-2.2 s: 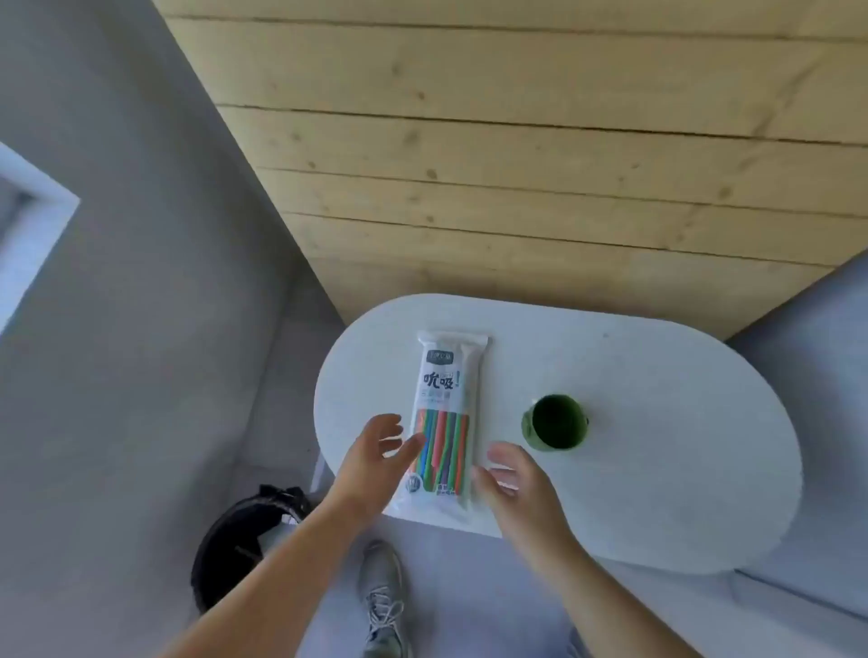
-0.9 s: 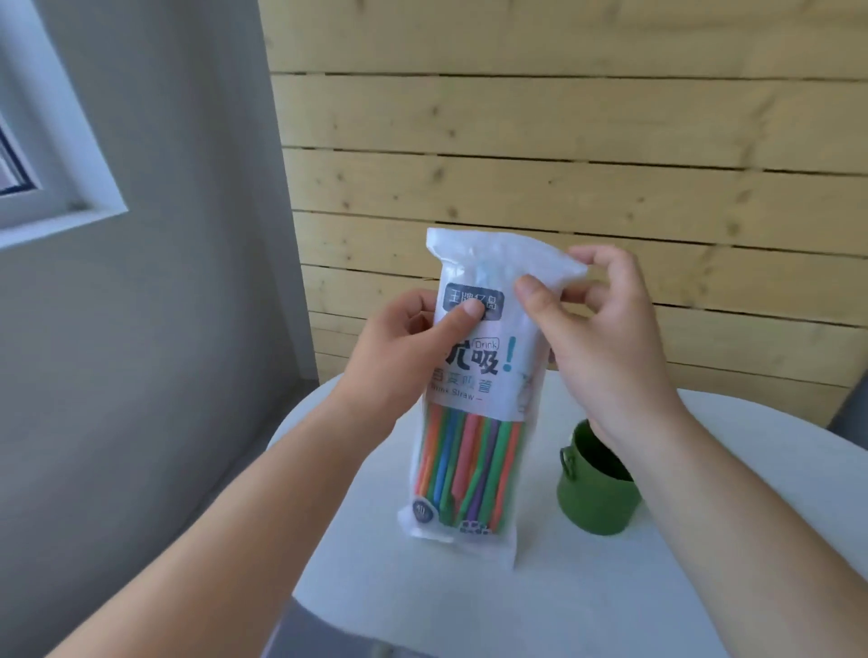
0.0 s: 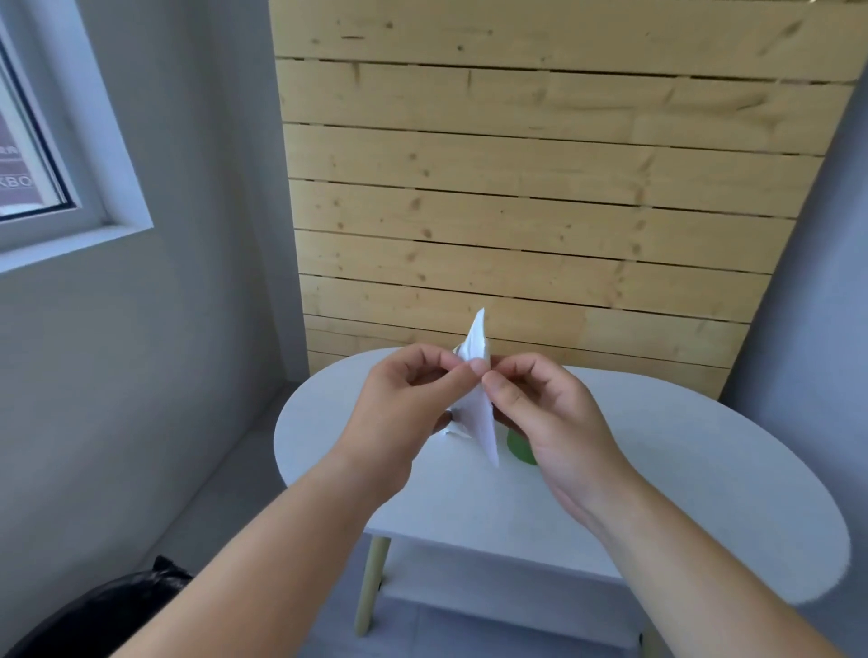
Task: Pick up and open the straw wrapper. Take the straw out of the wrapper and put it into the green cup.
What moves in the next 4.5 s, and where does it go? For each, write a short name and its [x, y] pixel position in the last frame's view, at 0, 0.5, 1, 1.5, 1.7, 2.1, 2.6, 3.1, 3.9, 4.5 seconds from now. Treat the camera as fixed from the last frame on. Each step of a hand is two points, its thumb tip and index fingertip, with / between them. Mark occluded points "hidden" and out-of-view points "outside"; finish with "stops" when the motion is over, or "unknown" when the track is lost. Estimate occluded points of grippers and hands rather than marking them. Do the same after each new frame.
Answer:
white plastic straw bag: [473, 393] [465, 401] [471, 404] [483, 396] [488, 391] [465, 373] [448, 375] [439, 332] [376, 366] [390, 375]
bunch of mostly green and blue straws: hidden hidden hidden hidden hidden hidden hidden hidden [530, 391] [545, 369]
left hand: [488, 365]/[467, 377] [475, 377]/[462, 387] [466, 378]/[468, 398] [471, 380]/[469, 400] [476, 368]/[463, 381] [449, 366]/[464, 430] [445, 351]/[451, 349] [483, 332]/[480, 329] [420, 351]/[424, 347] [436, 359]/[438, 353]
right hand: [484, 376]/[484, 386] [476, 391]/[476, 393] [485, 390]/[480, 413] [504, 363]/[492, 342] [523, 356]/[503, 342] [547, 351]/[526, 343] [601, 340]/[550, 356] [572, 390]/[531, 389] [540, 384]/[537, 387] [573, 365]/[576, 363]

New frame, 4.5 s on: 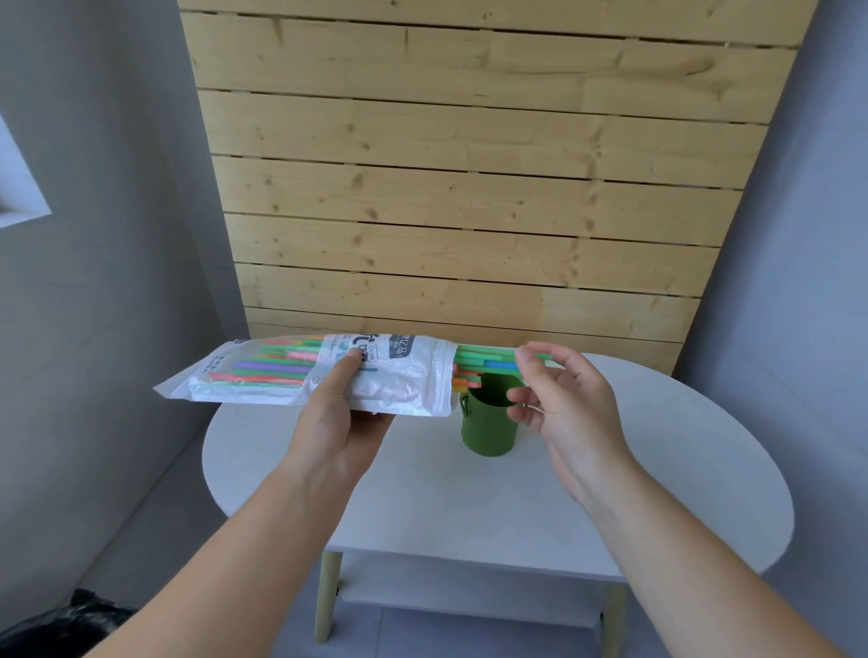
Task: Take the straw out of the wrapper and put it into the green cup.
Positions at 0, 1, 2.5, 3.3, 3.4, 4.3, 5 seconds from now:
white plastic straw bag: [323, 373] [300, 382] [323, 385] [306, 377] [310, 376] [298, 384] [310, 386]
bunch of mostly green and blue straws: [486, 360] [496, 336] [541, 353] stops
left hand: [373, 352]/[376, 346] [348, 356]/[352, 353] [371, 370]/[375, 361] [362, 359]/[365, 352] [365, 359]/[369, 350] [355, 365]/[358, 357] [366, 369]/[368, 359]
right hand: [519, 352]/[523, 349] [549, 309]/[539, 323] [537, 322]/[539, 340] [543, 355]/[527, 402] [527, 347]/[506, 385] [515, 341]/[514, 374] [495, 348]/[480, 355]

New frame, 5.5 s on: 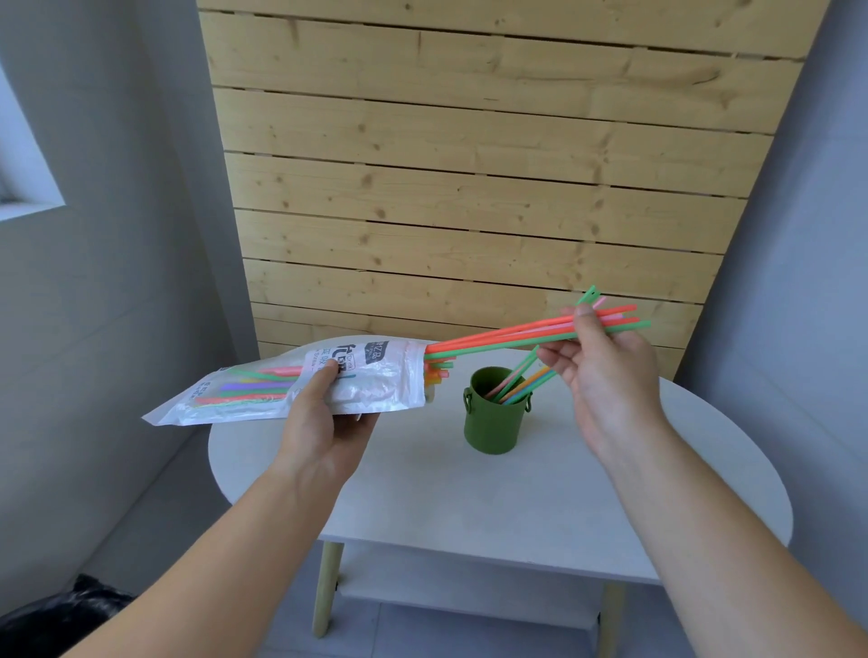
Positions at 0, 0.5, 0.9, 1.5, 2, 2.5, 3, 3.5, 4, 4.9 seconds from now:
white plastic straw bag: [301, 383] [301, 393] [314, 386] [316, 384] [321, 376] [318, 375] [318, 378] [315, 380] [323, 380] [309, 387]
bunch of mostly red-orange straws: [522, 335] [610, 325] [574, 354] [549, 368] [558, 361] [558, 361] [558, 361] [558, 361] hidden hidden
bunch of yellow, pink and green straws: hidden hidden hidden hidden hidden [475, 392] [478, 388] [478, 383] [483, 370] [606, 345]
left hand: [351, 361]/[355, 357] [354, 370]/[356, 367] [368, 369]/[370, 362] [368, 368]/[372, 358] [375, 361]/[381, 352] [374, 358]/[378, 351] [376, 363]/[380, 356] [371, 365]/[377, 356] [377, 365]/[382, 358] [363, 369]/[365, 360]
right hand: [580, 306]/[560, 315] [673, 291]/[648, 307] [612, 312]/[599, 344] [547, 346]/[557, 363] [534, 358]/[506, 398] [489, 375]/[483, 388] [493, 374]/[485, 389] [487, 357]/[482, 380] [497, 357]/[486, 363] [658, 315]/[635, 337]

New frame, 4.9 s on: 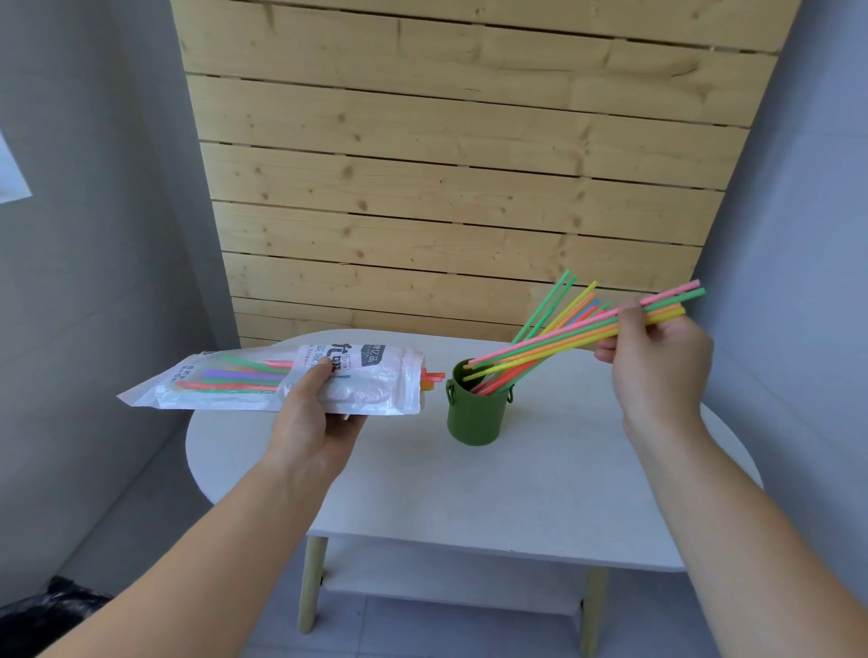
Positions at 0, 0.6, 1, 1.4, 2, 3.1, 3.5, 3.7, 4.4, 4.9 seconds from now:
bunch of yellow, pink and green straws: [583, 334] [528, 360] [532, 364] [546, 357] [546, 357] hidden hidden hidden hidden hidden
bunch of pink, orange and green straws: hidden hidden hidden hidden [448, 376] [456, 370] [457, 364] [460, 367] [462, 361] [475, 347]
right hand: [634, 304]/[613, 326] [540, 331]/[537, 359] [521, 350]/[532, 366] [486, 361]/[470, 399] [467, 373]/[455, 381] [484, 358]/[478, 376] [497, 349]/[499, 372] [490, 341]/[493, 366] [501, 339]/[491, 347] [523, 322]/[510, 330]

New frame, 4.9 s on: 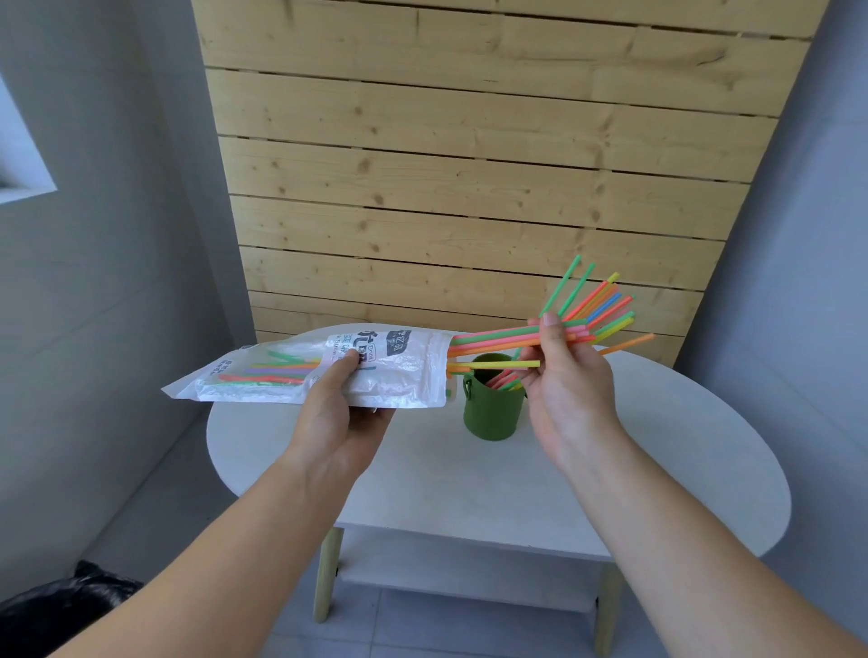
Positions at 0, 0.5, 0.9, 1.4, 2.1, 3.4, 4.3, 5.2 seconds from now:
white plastic straw bag: [320, 369] [316, 373] [300, 375] stops
bunch of pink, orange and green straws: [495, 341] [508, 327] [521, 321] [555, 316] [617, 333] [539, 352] [548, 356] [564, 354]
pair of pink and yellow straws: hidden [477, 366] [467, 365] [460, 359] [468, 370] [465, 391] [473, 394] [474, 392]
left hand: [371, 354]/[374, 348] [367, 355]/[371, 349] [352, 353]/[354, 349] [349, 355]/[350, 352] [358, 360]/[357, 356] [350, 363]/[350, 355] [356, 362]/[358, 354] [356, 360]/[357, 351]
right hand: [545, 316]/[532, 324] [551, 297]/[533, 311] [593, 283]/[576, 299] [627, 275]/[607, 289] [694, 283]/[669, 316] [543, 325]/[545, 344] [543, 332]/[547, 343] [525, 352]/[561, 372]

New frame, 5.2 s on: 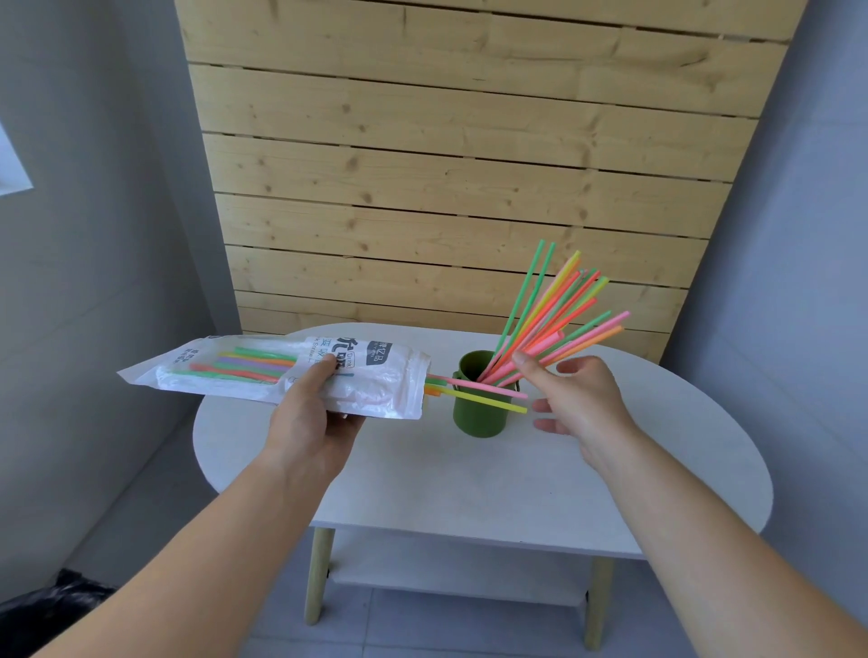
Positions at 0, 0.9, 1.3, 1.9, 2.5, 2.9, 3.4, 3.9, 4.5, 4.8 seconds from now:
white plastic straw bag: [286, 374] [289, 367] [282, 375] [286, 376] [292, 377] [297, 376] [306, 369] [296, 368] [295, 370] [310, 373]
pair of pink and yellow straws: [464, 389] [462, 363] [523, 333] [552, 348] [531, 355] [532, 357] [546, 357] stops
bunch of green and orange straws: hidden hidden [431, 371] [436, 382] [438, 386] [443, 386] [460, 384] [460, 381] [457, 373] [464, 361]
left hand: [345, 360]/[347, 351] [351, 354]/[354, 345] [343, 358]/[344, 352] [346, 360]/[347, 352] [349, 362]/[351, 355] [355, 362]/[357, 353] [366, 355]/[373, 347] [357, 354]/[364, 347] [357, 358]/[360, 351] [368, 360]/[371, 353]
right hand: [515, 349]/[550, 369] [482, 360]/[488, 356] [586, 309]/[576, 314] [577, 315]/[571, 335] [555, 321]/[557, 349] [526, 346]/[549, 360] [468, 364]/[463, 392] [478, 373]/[472, 379] [463, 362]/[468, 365] [473, 349]/[474, 350]

